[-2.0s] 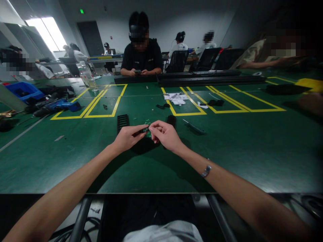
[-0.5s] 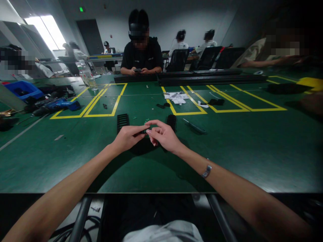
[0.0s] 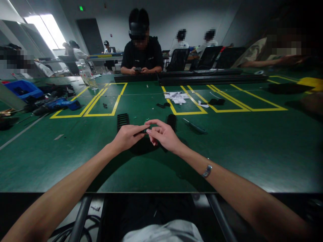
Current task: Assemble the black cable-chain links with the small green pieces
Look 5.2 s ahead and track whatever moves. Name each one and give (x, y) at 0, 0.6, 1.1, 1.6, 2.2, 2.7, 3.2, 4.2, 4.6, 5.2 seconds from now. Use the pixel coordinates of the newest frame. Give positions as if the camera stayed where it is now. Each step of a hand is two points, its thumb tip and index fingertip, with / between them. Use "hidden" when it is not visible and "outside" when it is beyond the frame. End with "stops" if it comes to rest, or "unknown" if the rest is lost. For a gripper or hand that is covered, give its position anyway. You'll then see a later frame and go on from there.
right hand: (148, 131)/(145, 125) (148, 131)/(146, 125) (151, 127)/(152, 125) (149, 128)/(150, 129) stops

